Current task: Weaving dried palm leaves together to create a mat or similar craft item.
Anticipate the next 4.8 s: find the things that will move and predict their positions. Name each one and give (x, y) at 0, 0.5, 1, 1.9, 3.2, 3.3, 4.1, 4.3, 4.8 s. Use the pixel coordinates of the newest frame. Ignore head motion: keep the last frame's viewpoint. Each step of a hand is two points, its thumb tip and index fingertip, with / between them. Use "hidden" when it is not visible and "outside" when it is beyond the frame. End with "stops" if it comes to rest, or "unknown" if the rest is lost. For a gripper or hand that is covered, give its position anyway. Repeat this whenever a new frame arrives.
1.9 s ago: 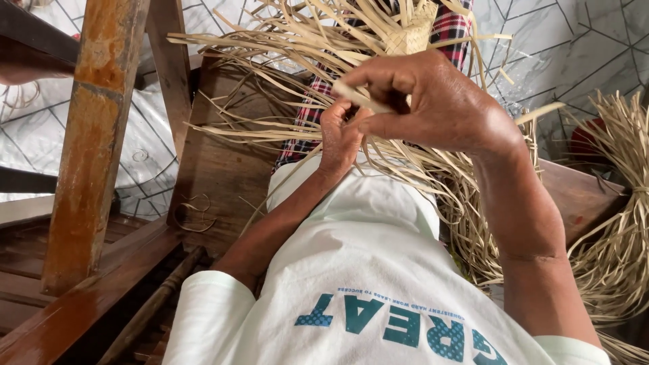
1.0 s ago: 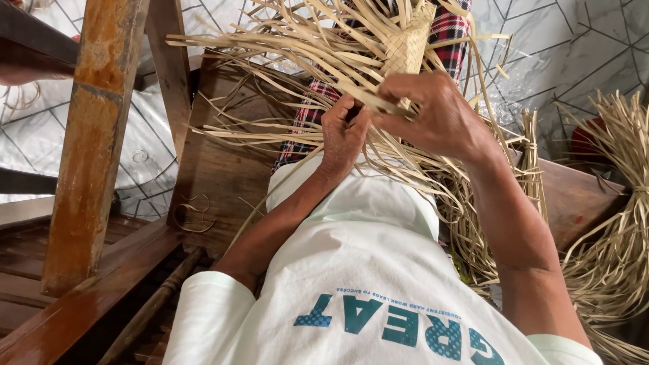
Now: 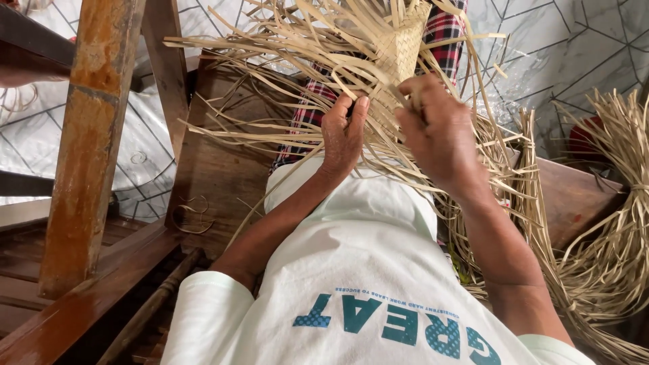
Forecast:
left hand: (362, 100)/(370, 108) (369, 98)/(371, 110) (369, 110)/(360, 123) (368, 110)/(364, 119) (366, 95)/(369, 100) (369, 96)/(366, 100) (371, 105)/(360, 110) (368, 99)/(363, 98) (367, 93)/(363, 100)
right hand: (402, 110)/(405, 92) (389, 124)/(386, 128) (354, 91)/(356, 93) (354, 89)/(365, 92) (395, 119)/(408, 126) (395, 119)/(405, 128) (354, 102)/(354, 95) (375, 75)/(379, 80) (368, 74)/(383, 77)

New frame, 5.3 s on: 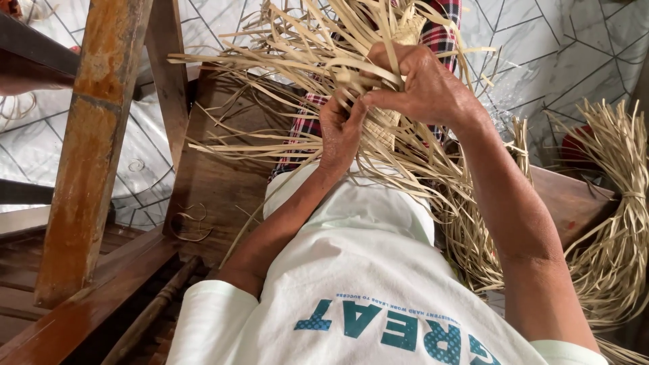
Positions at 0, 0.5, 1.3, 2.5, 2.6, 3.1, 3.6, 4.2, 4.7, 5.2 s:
left hand: (369, 102)/(369, 96) (376, 89)/(374, 103) (377, 93)/(377, 89) (376, 104)/(361, 128) (378, 110)/(373, 109) (380, 101)/(369, 99) (383, 101)/(370, 95) (380, 97)/(370, 81) (369, 118)/(353, 93) (385, 192)/(379, 202)
right hand: (364, 106)/(367, 85) (418, 121)/(415, 115) (359, 173)/(389, 99) (354, 150)/(396, 89) (354, 149)/(397, 91) (355, 152)/(395, 95) (386, 93)/(373, 79) (344, 128)/(348, 124) (305, 179)/(288, 150) (362, 138)/(407, 89)

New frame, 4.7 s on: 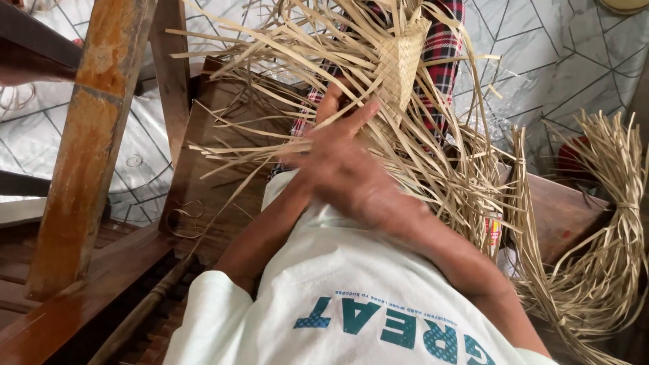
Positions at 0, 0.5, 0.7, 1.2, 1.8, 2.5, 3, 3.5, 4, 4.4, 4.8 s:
partly woven palm leaf piece: (389, 83) (381, 84) (381, 85) (381, 84) (395, 81) (403, 91) (410, 86) (406, 88) (412, 92) (409, 96) (407, 97)
left hand: (371, 121)/(355, 95) (385, 194)/(379, 203) (336, 85)/(329, 101) (372, 94)/(371, 89) (385, 103)/(385, 84) (401, 112)/(408, 102) (408, 118)/(411, 115) (403, 123)/(406, 110) (395, 121)/(395, 121) (378, 119)/(379, 118) (395, 130)/(387, 129)
right hand: (306, 179)/(290, 149) (363, 141)/(409, 93) (361, 144)/(406, 92) (362, 151)/(403, 95) (385, 122)/(409, 85) (389, 133)/(398, 115) (440, 81)/(450, 69) (429, 78)/(428, 97) (456, 78)/(443, 95) (446, 85)/(443, 110) (442, 86)/(440, 113)

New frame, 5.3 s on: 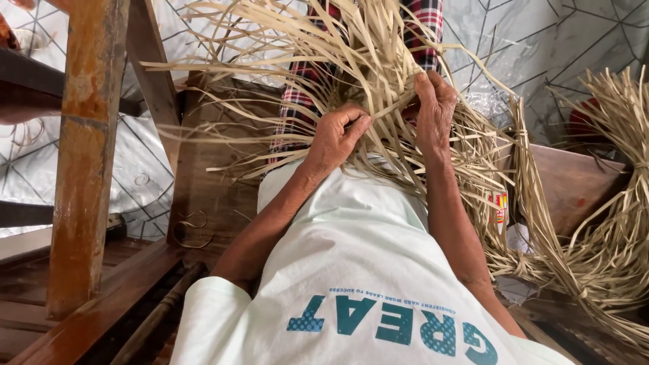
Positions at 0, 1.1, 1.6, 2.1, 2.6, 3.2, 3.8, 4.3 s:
partly woven palm leaf piece: (387, 85) (383, 89) (382, 82) (384, 88) (378, 89) (377, 88) (377, 85) (370, 84)
left hand: (367, 117)/(371, 123) (367, 122)/(362, 124) (363, 121)/(364, 116) (362, 119)/(369, 113) (359, 111)/(360, 123) stops
right hand: (427, 74)/(417, 95) (415, 83)/(413, 105) (354, 136)/(359, 138) (371, 169)/(365, 163) (438, 185)/(418, 176) (370, 132)/(380, 126) (372, 105)/(362, 109) (358, 125)/(347, 114)

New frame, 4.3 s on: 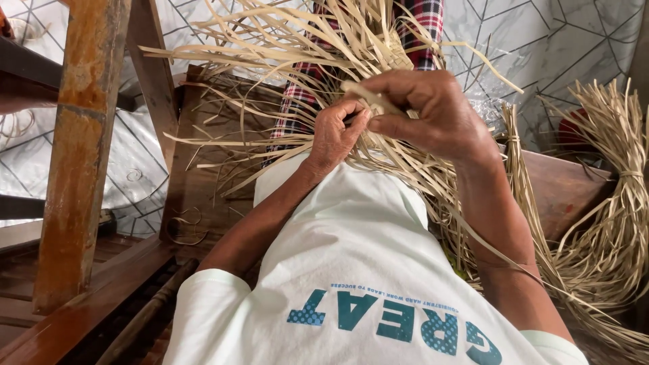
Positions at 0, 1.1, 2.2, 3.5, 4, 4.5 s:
left hand: (372, 113)/(369, 118) (366, 104)/(371, 108) (367, 104)/(365, 107) (369, 107)/(371, 95) (373, 98)/(373, 105) (371, 95)/(365, 107)
right hand: (370, 116)/(360, 104) (373, 155)/(376, 150) (386, 130)/(383, 128) (370, 91)/(373, 90) (385, 122)/(393, 132) (391, 123)/(397, 132)

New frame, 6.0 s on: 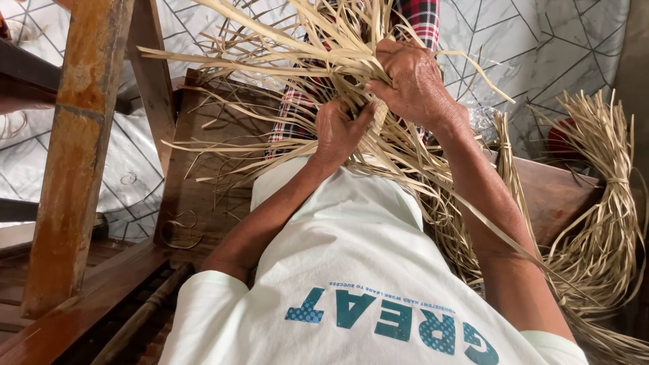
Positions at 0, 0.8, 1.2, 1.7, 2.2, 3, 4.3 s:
left hand: (373, 106)/(363, 121) (369, 94)/(359, 105) (371, 93)/(362, 84) (368, 86)/(361, 92) outside/(233, 12) (354, 97)/(346, 120) (358, 102)/(359, 92)
right hand: (375, 89)/(384, 90) (412, 138)/(410, 124) (542, 145)/(572, 155) (352, 160)/(374, 103) (356, 159)/(377, 106) (356, 157)/(376, 100) (375, 97)/(366, 78)

